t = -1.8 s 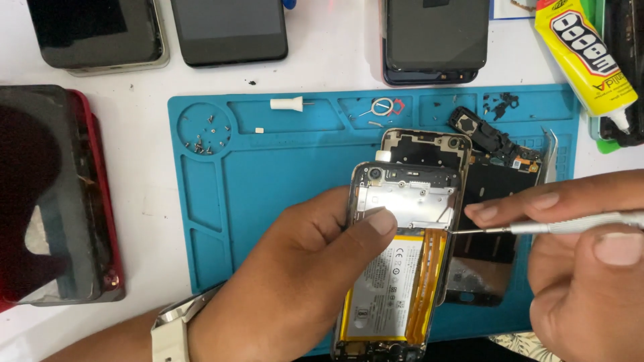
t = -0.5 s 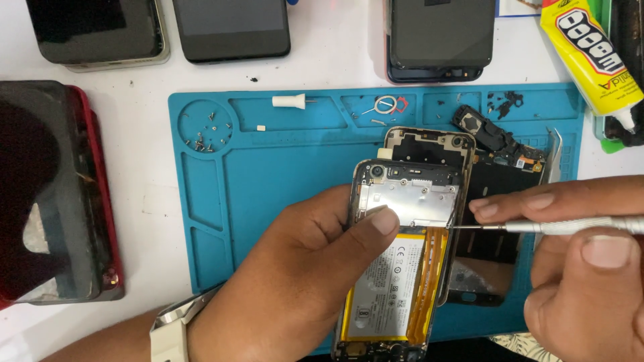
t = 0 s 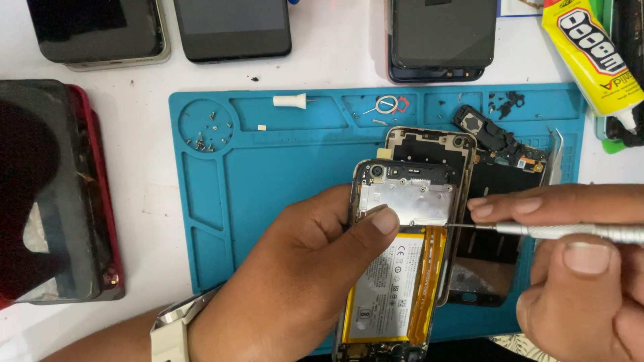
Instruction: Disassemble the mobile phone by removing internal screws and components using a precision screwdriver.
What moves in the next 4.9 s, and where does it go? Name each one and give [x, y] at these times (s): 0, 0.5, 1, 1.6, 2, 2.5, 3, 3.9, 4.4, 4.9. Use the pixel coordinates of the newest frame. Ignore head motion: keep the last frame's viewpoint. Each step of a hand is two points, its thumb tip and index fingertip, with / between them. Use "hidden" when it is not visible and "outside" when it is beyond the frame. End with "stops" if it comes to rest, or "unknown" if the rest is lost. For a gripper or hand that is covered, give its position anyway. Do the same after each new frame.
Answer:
silver precision screwdriver: [558, 232] [551, 250] [552, 253] [545, 256] [545, 257] [545, 257] [546, 250] [546, 246] [542, 249] [551, 248]
left hand: [391, 211]/[425, 207] [383, 207]/[418, 199] [380, 204]/[418, 193] [379, 207]/[412, 200] [380, 205]/[414, 197] [381, 208]/[414, 202] [380, 209]/[412, 203] [379, 211]/[409, 205] [378, 211]/[410, 206] [381, 213]/[413, 199]
right hand: [560, 239]/[519, 213] [542, 240]/[530, 218] [557, 243]/[518, 221] [535, 250]/[519, 225] [521, 269]/[530, 214] [515, 272]/[521, 216] [519, 256]/[517, 212] [535, 253]/[505, 216] [536, 258]/[526, 214] [524, 256]/[502, 208]

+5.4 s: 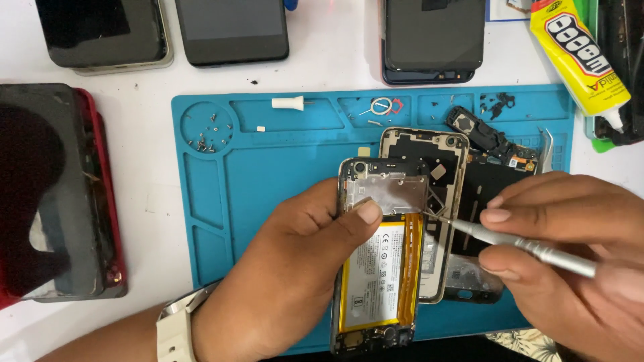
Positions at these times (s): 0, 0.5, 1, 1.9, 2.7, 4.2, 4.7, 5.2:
opened phone with exposed battery: [378, 255] [342, 218] [338, 219] [384, 278] [389, 283] [384, 276] [385, 268] [388, 270]
silver precision screwdriver: [525, 245] [561, 179] [499, 182] [525, 234] [527, 248] [521, 251] [540, 230] [537, 229]
left hand: [374, 206]/[409, 195] [321, 157]/[351, 153] [307, 151]/[342, 148] [376, 218]/[408, 221] [391, 226]/[394, 256] [384, 213]/[398, 244] [379, 222]/[391, 132] [377, 223]/[399, 164]
right hand: [501, 258]/[500, 206] [530, 184]/[502, 154] [471, 194]/[513, 161] [547, 242]/[527, 208] [546, 250]/[520, 218] [547, 255]/[513, 223] [562, 252]/[544, 204] [545, 238]/[525, 208]

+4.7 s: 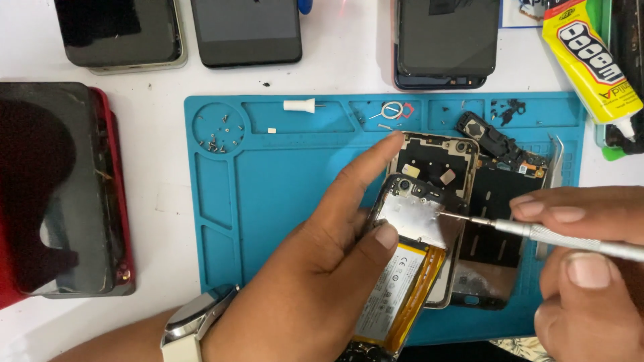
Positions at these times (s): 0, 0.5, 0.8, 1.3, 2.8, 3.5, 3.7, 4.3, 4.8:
silver precision screwdriver: [551, 236] [548, 236] [549, 227] [546, 224] [542, 221] [535, 244] [531, 244] [530, 233] [535, 223]
left hand: [393, 226]/[405, 136] [390, 226]/[411, 167] [393, 228]/[416, 171] [395, 226]/[424, 175] [398, 227]/[430, 181] [399, 224]/[435, 184] [399, 223]/[432, 182] [406, 222]/[440, 185] [405, 221]/[440, 182]
right hand: [574, 259]/[555, 210] [557, 245]/[536, 214] [562, 245]/[546, 206] [556, 238]/[543, 200] [544, 229]/[536, 192] [535, 253]/[527, 207] [530, 258]/[525, 209] [522, 242]/[516, 204] [536, 232]/[513, 186]

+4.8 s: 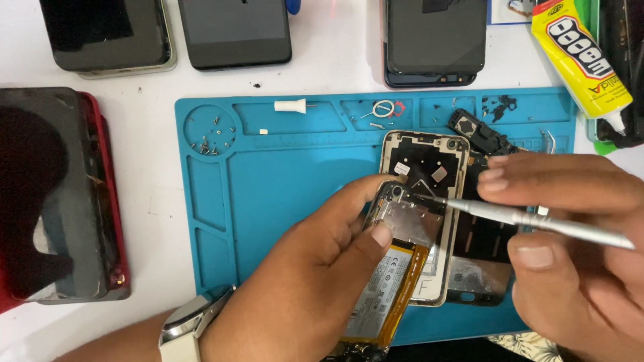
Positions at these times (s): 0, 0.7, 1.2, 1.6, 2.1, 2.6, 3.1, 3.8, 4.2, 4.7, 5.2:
opened phone with exposed battery: [386, 274] [385, 274] [386, 274] [386, 274] [387, 277] [385, 278] [381, 274] [308, 184] [293, 172] [331, 193] [389, 258]
silver precision screwdriver: [525, 218] [521, 218] [528, 214] [528, 213] [526, 218] [529, 220] [542, 209] [509, 195] [487, 195] [530, 200] [539, 221]
left hand: [395, 219]/[430, 179] [393, 221]/[428, 178] [394, 219]/[429, 177] [389, 222]/[421, 176] [389, 223]/[423, 179] [389, 224]/[422, 177] [373, 211]/[410, 180] [254, 136]/[278, 81] [239, 127]/[264, 81] [295, 157]/[284, 74] [404, 244]/[424, 211]
right hand: [526, 227]/[503, 182] [520, 228]/[522, 180] [535, 218]/[501, 180] [518, 220]/[493, 181] [508, 238]/[600, 201] [511, 228]/[569, 193] [547, 220]/[512, 171] [486, 212]/[548, 135] [472, 209]/[523, 157] [538, 202]/[523, 176] [592, 223]/[552, 189]

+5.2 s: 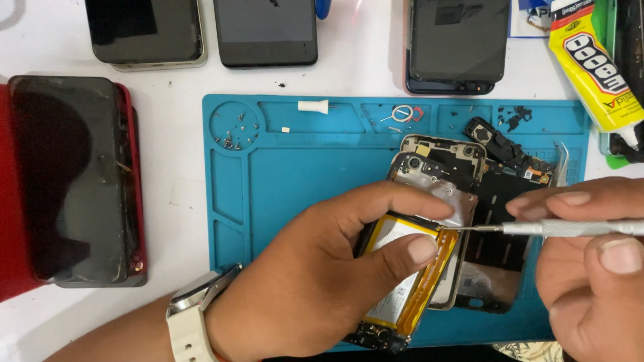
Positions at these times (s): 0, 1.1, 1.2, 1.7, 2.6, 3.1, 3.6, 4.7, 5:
silver precision screwdriver: [555, 228] [547, 235] [547, 235] [564, 234] [555, 221] [554, 221] [565, 201] [561, 190] [559, 191]
left hand: [430, 240]/[448, 211] [422, 228]/[427, 248] [421, 228]/[425, 249] [411, 211]/[420, 238] [416, 216]/[419, 245] [417, 216]/[419, 245] [418, 218]/[422, 245] [424, 228]/[422, 256] [423, 225]/[423, 254]
right hand: [609, 231]/[568, 198] [589, 236]/[549, 205] [586, 235]/[547, 206] [603, 259]/[576, 214] [564, 238]/[555, 192] [561, 240]/[552, 190] [615, 189]/[567, 182] [610, 175]/[570, 170] [605, 176]/[569, 169]

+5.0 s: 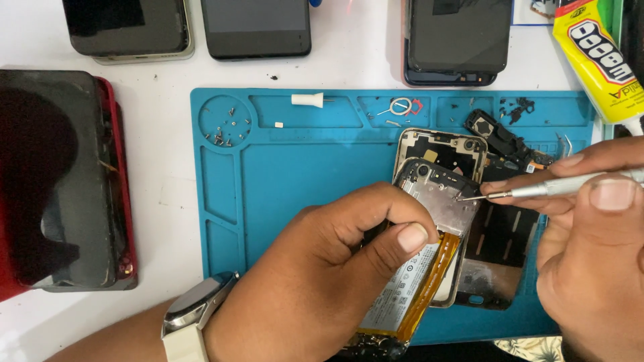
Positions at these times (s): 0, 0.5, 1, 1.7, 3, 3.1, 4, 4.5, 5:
opened phone with exposed battery: [411, 260] [405, 262] [400, 263] [401, 264] [402, 264] [402, 265] [426, 274] stops
silver precision screwdriver: [563, 186] [557, 206] [553, 222] [553, 220] [573, 217] [571, 215] [563, 273] [557, 285] [555, 285]
left hand: [422, 225]/[422, 256] [414, 221]/[413, 247] [413, 219]/[413, 247] [412, 219]/[414, 248] [416, 222]/[422, 248] [417, 223]/[421, 248] [440, 255]/[445, 253] [441, 260]/[443, 254] [444, 262]/[447, 253]
right hand: [612, 171]/[574, 164] [568, 198]/[555, 181] [562, 229]/[542, 193] [585, 213]/[555, 190] [537, 221]/[539, 184] [537, 219]/[503, 184] [588, 284]/[534, 243] [575, 296]/[519, 248] [565, 306]/[525, 241]

